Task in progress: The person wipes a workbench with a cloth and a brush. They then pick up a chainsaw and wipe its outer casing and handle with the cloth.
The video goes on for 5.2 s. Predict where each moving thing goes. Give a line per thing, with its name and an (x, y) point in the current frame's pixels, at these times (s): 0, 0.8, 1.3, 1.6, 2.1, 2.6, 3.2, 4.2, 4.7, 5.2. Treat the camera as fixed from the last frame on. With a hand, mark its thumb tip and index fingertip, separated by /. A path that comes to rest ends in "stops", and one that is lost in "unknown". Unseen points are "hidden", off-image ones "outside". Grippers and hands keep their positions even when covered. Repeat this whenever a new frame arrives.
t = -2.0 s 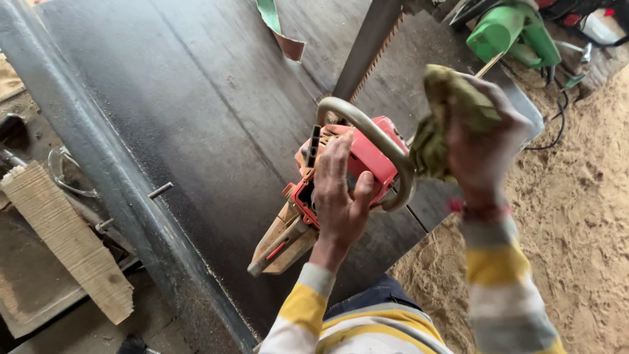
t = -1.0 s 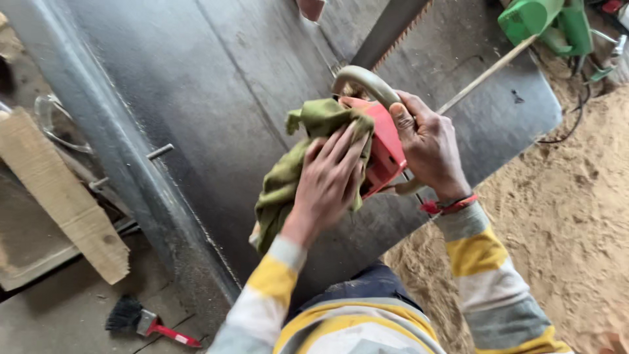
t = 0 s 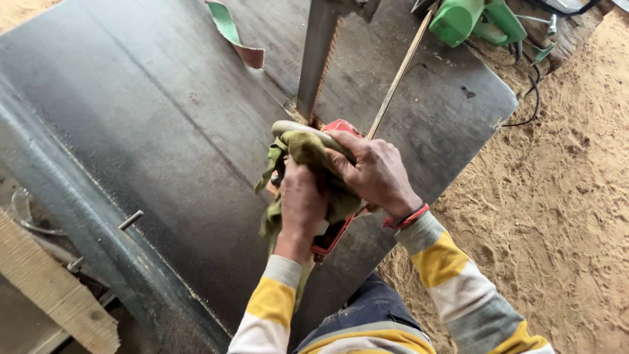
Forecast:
red chainsaw: (332, 187) (323, 195) (315, 190) (322, 181) (325, 181) (326, 175) (328, 178) (319, 179) (316, 171) (314, 178)
olive green cloth: (305, 182) (308, 164) (308, 146) (299, 183) (271, 162) (273, 161) (264, 162) (254, 158) (261, 179) (267, 183)
left hand: (321, 172)/(313, 148) (314, 154)/(308, 150) (313, 140)/(311, 133) (288, 168)/(296, 141) (326, 153)/(322, 145) (302, 160)/(296, 157) (315, 145)/(311, 138) (330, 130)/(323, 132) (292, 165)/(289, 151) (285, 135)/(286, 148)
right hand: (324, 153)/(323, 133) (318, 145)/(321, 125) (319, 149)/(321, 129) (321, 144)/(324, 126) (322, 147)/(326, 127) (331, 145)/(336, 124) (325, 148)/(331, 132) (327, 148)/(333, 133) (321, 145)/(328, 133) (323, 148)/(333, 139)

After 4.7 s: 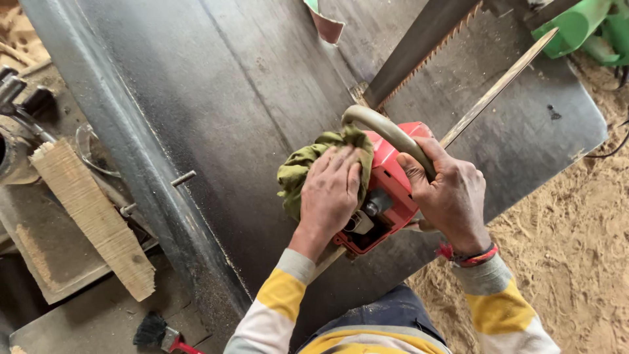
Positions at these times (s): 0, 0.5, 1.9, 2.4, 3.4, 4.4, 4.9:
red chainsaw: (385, 179) (381, 185) (389, 195) (398, 190) (388, 192) (414, 194) (413, 184)
olive green cloth: (319, 169) (313, 170) (308, 181) (345, 193) (311, 137) (348, 183) (330, 222)
left hand: (356, 164)/(354, 147) (344, 127)/(341, 140) (294, 195)/(306, 172) (371, 197)/(356, 163) (311, 106)/(297, 116) (394, 178)/(379, 170) (383, 225)/(377, 212)
right hand: (400, 154)/(408, 142) (401, 158)/(412, 150) (410, 164)/(416, 150) (412, 158)/(423, 147) (412, 158)/(421, 147) (418, 159)/(406, 142) (428, 154)/(411, 128)

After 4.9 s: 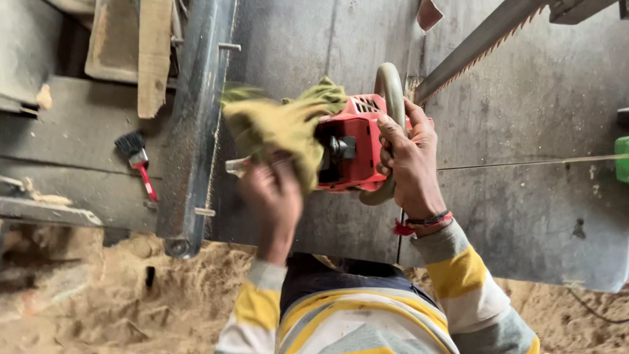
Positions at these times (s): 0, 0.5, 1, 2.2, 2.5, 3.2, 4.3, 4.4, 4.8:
red chainsaw: (362, 146) (370, 151) (366, 144) (352, 146) (361, 151) (357, 144) (349, 137) (350, 135) (347, 140)
olive green cloth: (280, 128) (325, 104) (326, 114) (268, 127) (312, 136) (307, 117) (290, 120) (288, 123) (262, 127)
left hand: (317, 163)/(325, 157) (370, 91)/(360, 91) (345, 129)/(338, 115) (265, 152)/(260, 144) (330, 174)/(321, 149) (334, 149)/(324, 127) (314, 157)/(311, 131) (305, 164)/(303, 140) (238, 151)/(233, 149)

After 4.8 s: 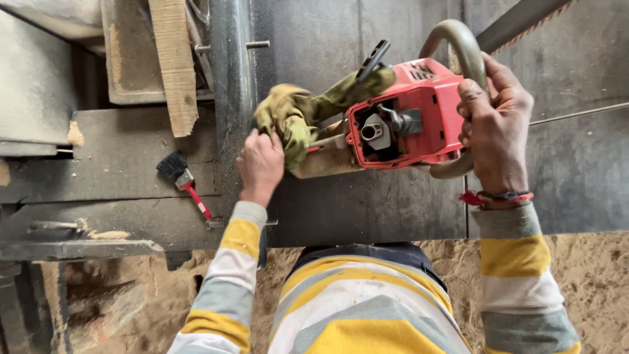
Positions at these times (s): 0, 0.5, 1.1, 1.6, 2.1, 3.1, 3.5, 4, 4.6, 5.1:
red chainsaw: (421, 118) (416, 117) (421, 116) (416, 122) (420, 124) (468, 110) (503, 118) (514, 138) (386, 104) (376, 86)
olive green cloth: (300, 116) (327, 114) (313, 125) (317, 115) (330, 121) (526, 138) (508, 181) (524, 190) (494, 131) (395, 115)
left hand: (279, 146)/(273, 145) (336, 152)/(334, 133) (329, 141)/(318, 140) (315, 94)/(310, 111) (333, 135)/(323, 124) (518, 110)/(508, 41) (512, 143)/(490, 80) (501, 83)/(525, 38) outside outside
right hand: (464, 83)/(468, 56) (462, 84)/(466, 58) (460, 81)/(464, 57) (458, 87)/(460, 61) (457, 88)/(480, 58) (577, 87)/(575, 65) (545, 185)/(555, 169) (574, 176)/(578, 156) (465, 123)/(495, 92) (338, 177)/(331, 150)

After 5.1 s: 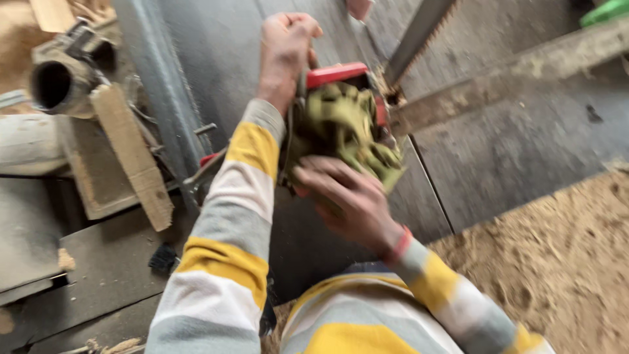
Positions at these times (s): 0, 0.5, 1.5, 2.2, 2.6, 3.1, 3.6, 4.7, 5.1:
red chainsaw: (329, 113) (337, 116) (378, 95) (357, 92) (339, 82) (348, 73) (371, 70) (367, 77) (365, 81)
olive green cloth: (346, 136) (442, 99) (474, 125) (417, 129) (395, 100) (344, 126) (320, 98) (294, 103) (290, 69)
left hand: (313, 25)/(316, 28) (302, 23)/(305, 24) (331, 14)/outside (314, 32)/(293, 1) (306, 68)/(289, 44) (299, 58)/(286, 40) (294, 145)/(295, 115) (312, 101)/(314, 75) (313, 68)/(301, 59)
right hand: (318, 201)/(302, 181) (450, 119)/(451, 94) (497, 88)/(500, 66) (371, 149)/(360, 132) (383, 74)/(382, 45) (310, 142)/(297, 124) (311, 27)/(293, 1) (334, 29)/outside (347, 15)/outside

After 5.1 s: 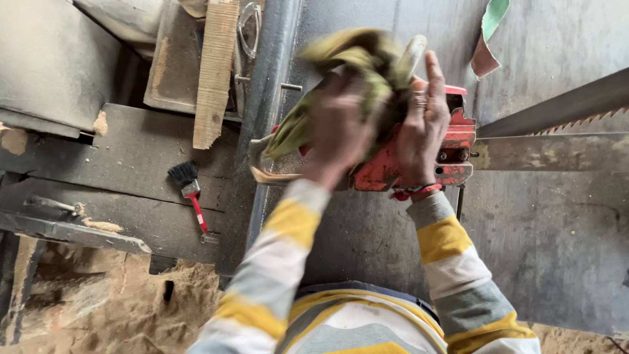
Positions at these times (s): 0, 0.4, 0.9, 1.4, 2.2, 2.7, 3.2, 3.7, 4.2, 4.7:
red chainsaw: (405, 143) (407, 143) (411, 142) (404, 141) (414, 134) (410, 137) (404, 138) (389, 144) (392, 141) (396, 140)
olive green cloth: (344, 93) (340, 130) (338, 120) (329, 105) (335, 113) (302, 94) (258, 119) (294, 99) (270, 114) (332, 83)
left hand: (365, 105)/(358, 89) (366, 177)/(364, 157) (378, 163)/(369, 131) (349, 112)/(346, 100) (365, 123)/(362, 98) (274, 107)/(277, 83) (233, 105)/(231, 98) (285, 116)/(287, 102) (250, 117)/(243, 106) (264, 100)/(301, 89)
right hand: (421, 79)/(432, 52) (423, 84)/(433, 54) (425, 75)/(429, 49) (415, 75)/(424, 45) (407, 74)/(425, 39) (402, 80)/(420, 41) (399, 84)/(415, 42) (380, 103)/(387, 74) (397, 90)/(396, 76) (347, 34)/(348, 43)

